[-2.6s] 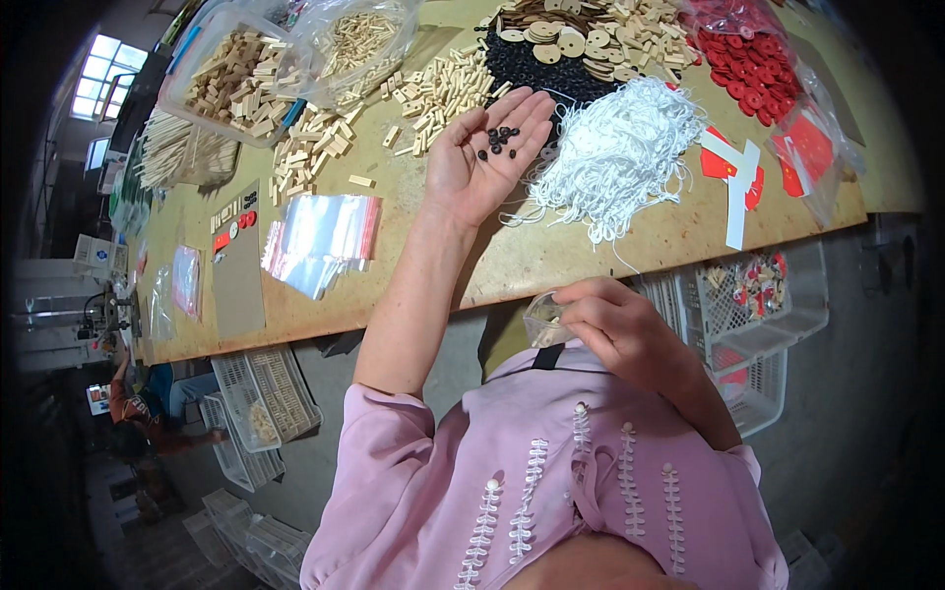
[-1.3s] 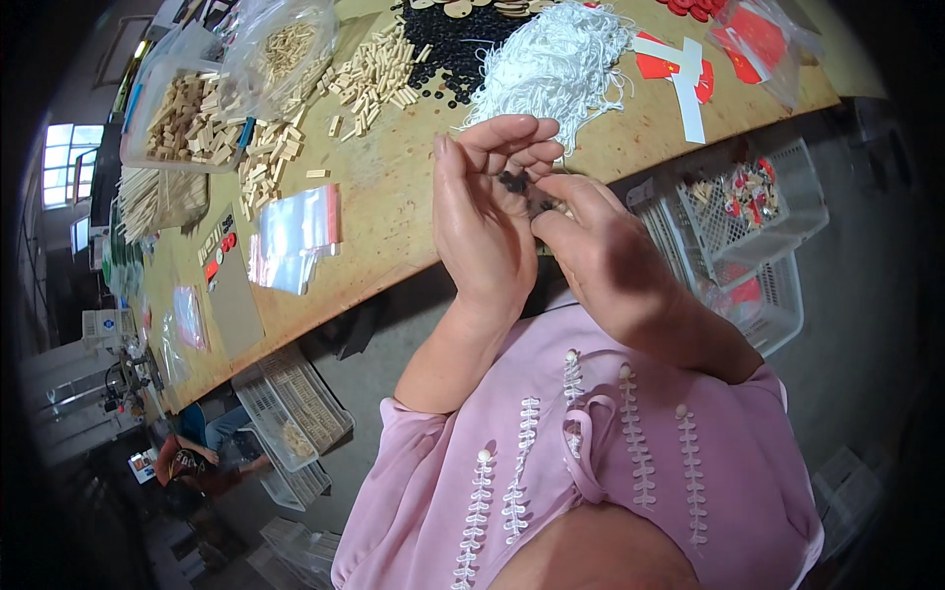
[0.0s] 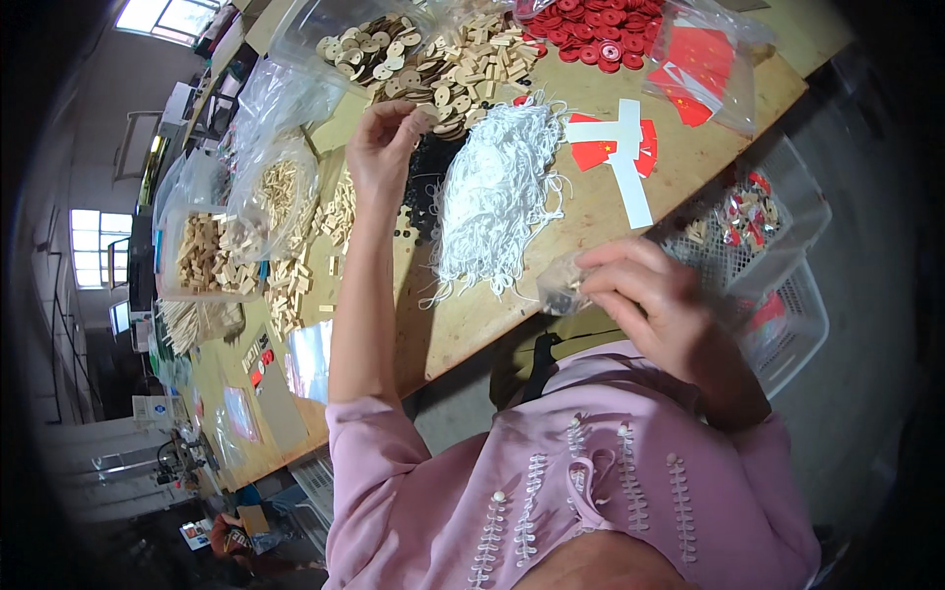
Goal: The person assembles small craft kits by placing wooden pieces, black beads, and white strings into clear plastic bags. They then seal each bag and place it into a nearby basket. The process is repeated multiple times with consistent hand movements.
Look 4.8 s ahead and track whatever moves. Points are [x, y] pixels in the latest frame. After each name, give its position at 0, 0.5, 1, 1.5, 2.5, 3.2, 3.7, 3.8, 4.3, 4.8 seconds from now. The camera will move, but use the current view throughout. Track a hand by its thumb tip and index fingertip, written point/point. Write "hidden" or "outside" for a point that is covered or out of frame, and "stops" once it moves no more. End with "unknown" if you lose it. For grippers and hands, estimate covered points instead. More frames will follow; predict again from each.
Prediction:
clear zip bag: [563, 286] [569, 257] [582, 258] [582, 263] [584, 246] [578, 229] [576, 230] [577, 228] [574, 229] [563, 235]
round wooden discs: [425, 117] [575, 257] [591, 263] hidden hidden hidden hidden hidden hidden hidden
small wooden pieces: hidden hidden hidden hidden [508, 72] [567, 209] hidden hidden hidden hidden
flat wooden blocks: hidden hidden hidden hidden hidden hidden hidden hidden [507, 71] [557, 209]
left hand: [422, 116]/[410, 113] [507, 137]/[509, 128] [471, 77]/[470, 69] [479, 88]/[460, 83] [520, 84]/[508, 75] [569, 207]/[565, 183] [512, 76]/[510, 63] [512, 75]/[505, 62] [514, 83]/[501, 73] [537, 229]/[557, 188]
right hand: [599, 299]/[594, 285] [601, 277]/[597, 266] [614, 280]/[610, 267] [611, 280]/[607, 268] [615, 258]/[614, 252] [597, 247]/[593, 238] [600, 260]/[597, 246] [602, 258]/[600, 244] [602, 256]/[600, 244] [588, 245]/[583, 236]

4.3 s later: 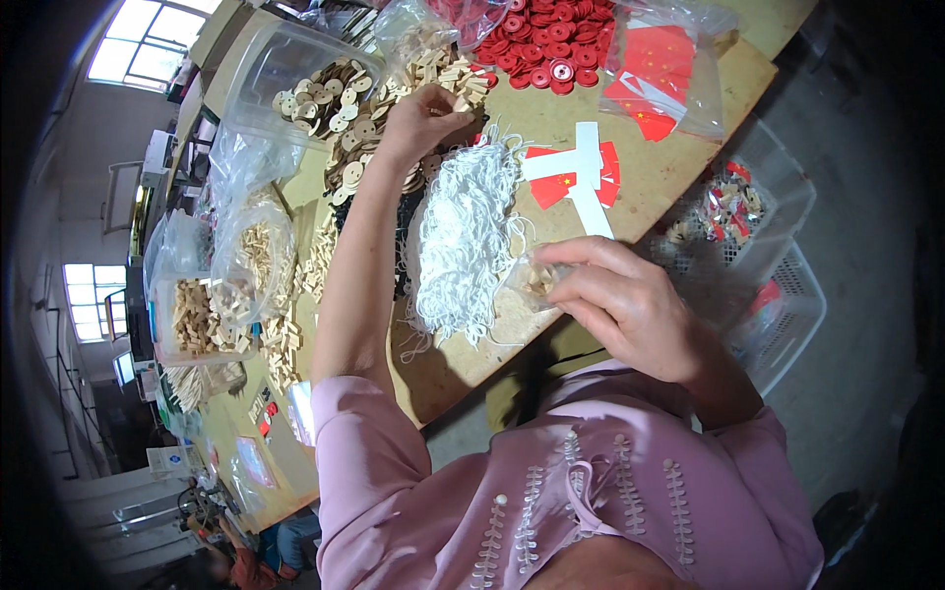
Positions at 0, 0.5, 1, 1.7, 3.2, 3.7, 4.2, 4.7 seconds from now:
clear zip bag: [534, 282] [524, 290] [524, 297] [566, 279] [626, 298] [651, 277] [634, 286] [538, 360]
flat wooden blocks: [461, 106] [511, 271] [523, 310] [566, 283] [627, 306] hidden hidden hidden
red plastic wheels: hidden hidden hidden hidden hidden [561, 54] [565, 130] [508, 347]
left hand: [469, 118]/[455, 109] [494, 292]/[508, 250] [467, 272]/[470, 199] [585, 320]/[577, 247] [552, 188]/[558, 171] [566, 76]/[558, 57] [561, 126]/[576, 109] [523, 344]/[526, 321]
right hand: [565, 304]/[561, 295] [551, 296]/[543, 290] [562, 284]/[549, 285] [602, 258]/[590, 258] [659, 283]/[654, 277] [674, 285]/[678, 278] [665, 291]/[661, 286] [565, 369]/[557, 367]

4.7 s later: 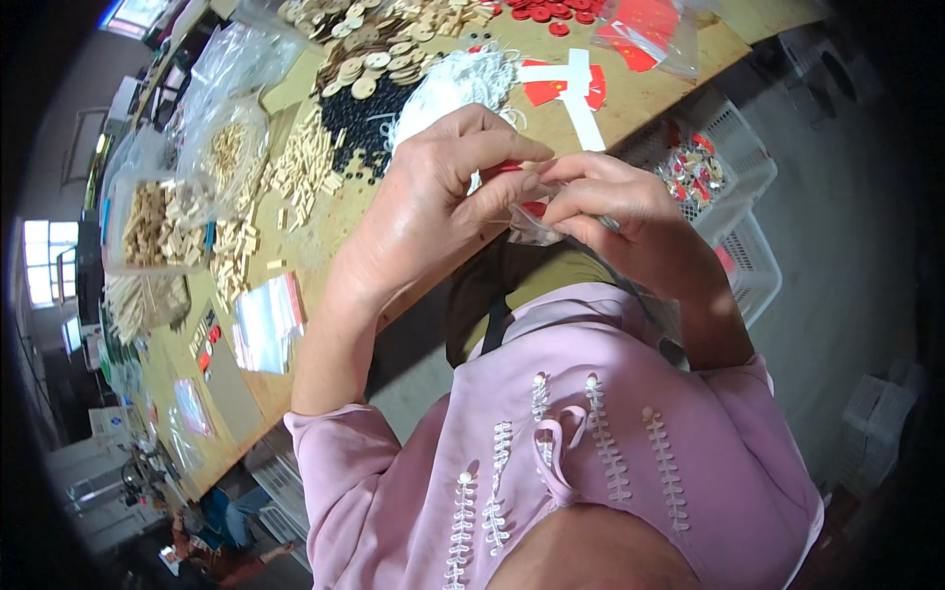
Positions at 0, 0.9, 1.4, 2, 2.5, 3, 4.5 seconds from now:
clear zip bag: [534, 215] [489, 290] [486, 286] [496, 287] [490, 294] [488, 293] [481, 285]
red plastic wheels: [512, 180] [487, 302] [487, 296] [498, 297] [494, 305] [490, 303] [477, 297]
red and white paper strip: [583, 122] [583, 122] [583, 122] [572, 141] [569, 140] [572, 140] [509, 219]
left hand: [530, 175]/[533, 156] [468, 305]/[463, 301] [477, 311]/[470, 308] [489, 310]/[486, 307] [486, 318]/[480, 313] [485, 315]/[480, 313] [478, 318]/[474, 313]
right hand: [561, 228]/[555, 220] [595, 174]/[585, 143] [599, 160]/[593, 125] [590, 162]/[581, 149] [578, 175]/[579, 150] [598, 170]/[597, 154] [556, 176]/[520, 176]

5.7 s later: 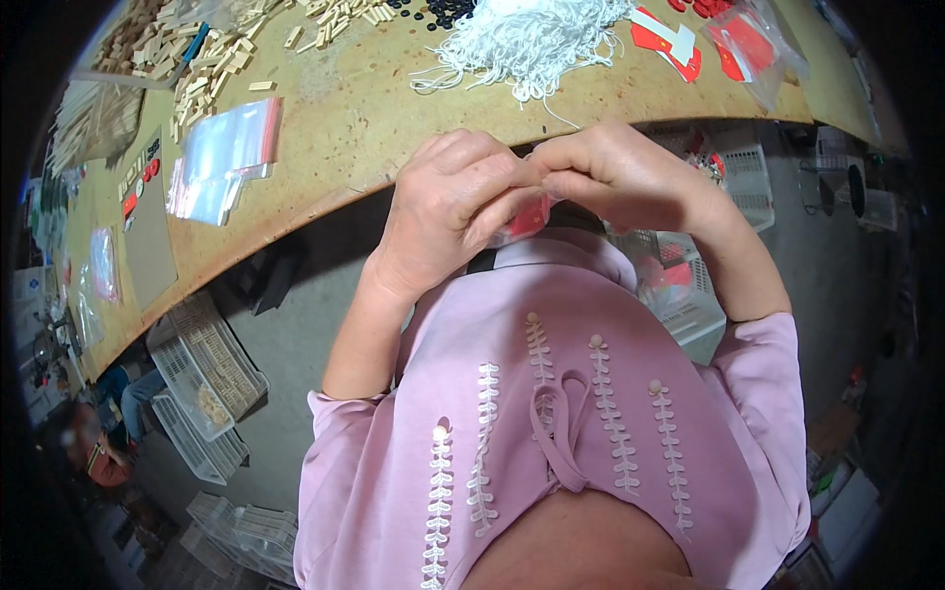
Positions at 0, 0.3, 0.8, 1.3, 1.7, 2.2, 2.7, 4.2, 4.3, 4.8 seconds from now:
clear zip bag: [524, 215] [538, 202] [549, 204] [504, 206] [489, 191] [494, 199] [501, 185] [611, 181] [628, 176] hidden
red and white paper strip: [529, 215] [539, 210] [551, 203] [507, 206] [485, 188] [488, 193] [499, 197] [608, 186] [633, 179] hidden
white string: [434, 80] [434, 80] [429, 88] [391, 111] [468, 130] [499, 192] hidden hidden hidden hidden
left hand: [528, 192]/[524, 181] [523, 198]/[525, 187] [408, 108]/[402, 104] [391, 139]/[370, 136] [440, 159]/[426, 154] [498, 232]/[478, 204] [486, 196]/[480, 181] [491, 203]/[482, 205] [491, 195]/[481, 198] [248, 142]/[243, 157]
right hand: [544, 182]/[535, 186] [563, 201]/[549, 193] [580, 222]/[573, 213] [532, 222]/[526, 213] [515, 212]/[503, 203] [509, 217]/[496, 211] [522, 186]/[517, 185] [632, 166]/[624, 162] [668, 162]/[660, 157] [648, 142]/[642, 132]

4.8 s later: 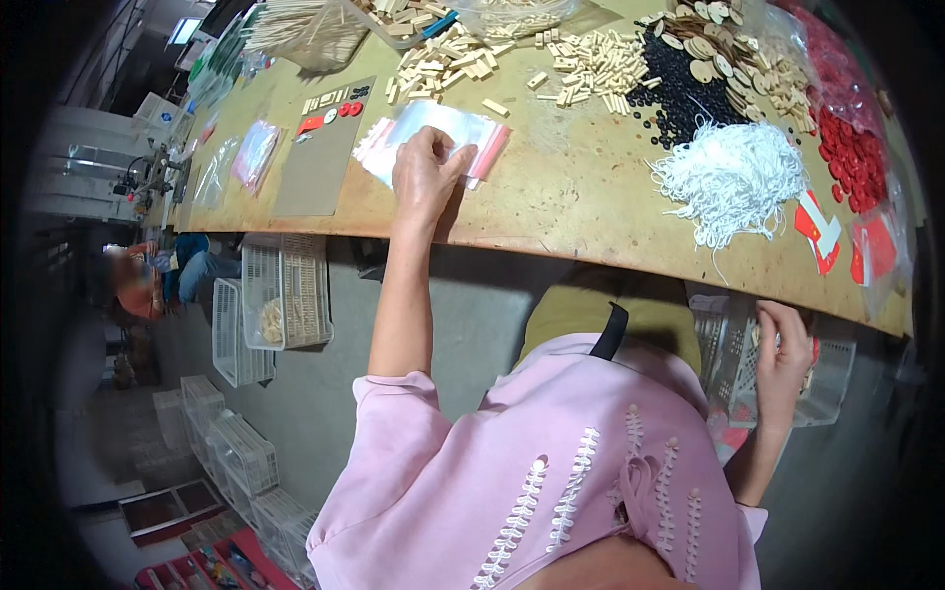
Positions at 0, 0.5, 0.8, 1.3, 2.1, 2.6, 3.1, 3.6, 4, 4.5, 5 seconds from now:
clear zip bag: [447, 140] [551, 188] [623, 273] [637, 279] [613, 312] [620, 311] [625, 287] [621, 291] [622, 289] [641, 279] [625, 307]
flat wooden blocks: hidden hidden hidden hidden hidden hidden hidden hidden [495, 48] [621, 263] [625, 328]
left hand: [459, 146]/[447, 154] [522, 189]/[517, 191] [601, 262]/[595, 255] [615, 270]/[611, 270] [566, 239]/[578, 225] [485, 72]/[492, 63] [485, 58]/[477, 53] [486, 51]/[473, 46] [514, 56]/[505, 48] [621, 272]/[618, 254] [527, 75]/[510, 71]
right hand: [769, 315]/[768, 304] [642, 272]/[633, 262] [631, 278]/[621, 286] [632, 283]/[637, 301] [650, 327]/[642, 315] [653, 319]/[647, 309] [656, 311]/[651, 297] [651, 315]/[647, 306] [654, 309]/[645, 298] [642, 305]/[635, 282] [656, 310]/[647, 300]

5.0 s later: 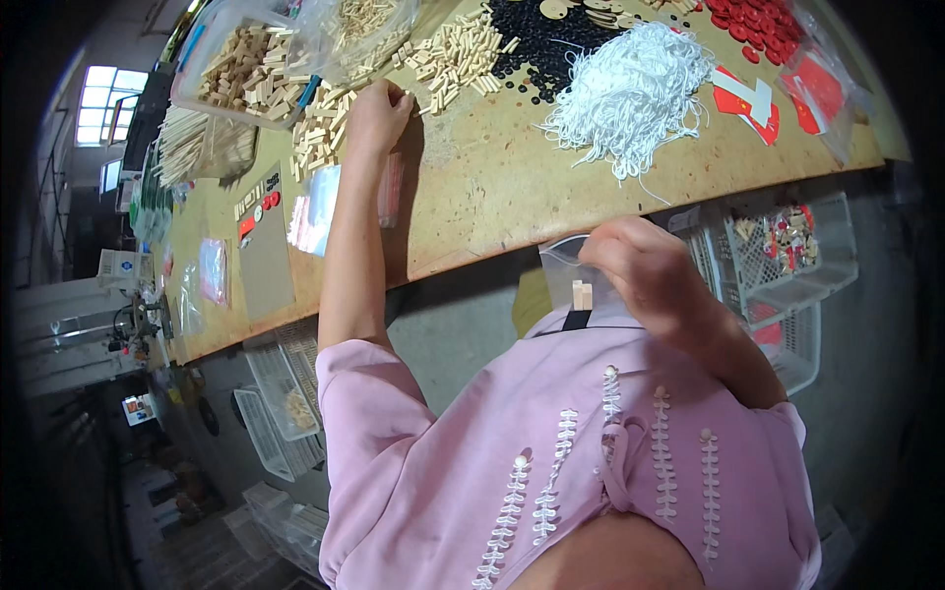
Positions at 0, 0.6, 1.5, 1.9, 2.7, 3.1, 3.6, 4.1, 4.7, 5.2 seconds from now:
clear zip bag: [573, 274] [573, 240] [569, 251] [579, 243] [582, 236] [599, 235] [604, 239] [611, 241] [605, 246] [603, 250]
flat wooden blocks: [582, 295] [582, 239] [579, 248] [589, 242] [592, 237] hidden hidden hidden hidden hidden
short wooden dowels: hidden hidden hidden [462, 109] [446, 118] [601, 225] [614, 241] [620, 242] [613, 249] [610, 252]
handful of black beads: hidden hidden hidden hidden hidden hidden hidden [528, 55] [505, 62] [497, 83]
left hand: [408, 93]/[392, 97] [436, 108]/[433, 107] [454, 100]/[447, 97] [457, 114]/[446, 112] [450, 124]/[439, 126] [588, 215]/[579, 205] [550, 71]/[530, 34] [538, 52]/[533, 49] [493, 44]/[522, 44] [475, 58]/[502, 47]
right hand: [607, 264]/[591, 259] [616, 260]/[601, 246] [604, 276]/[586, 260] [614, 269]/[597, 256] [622, 266]/[604, 247] [622, 260]/[608, 240] [631, 266]/[625, 253] [638, 266]/[632, 253] [633, 269]/[628, 260] [632, 275]/[623, 263]

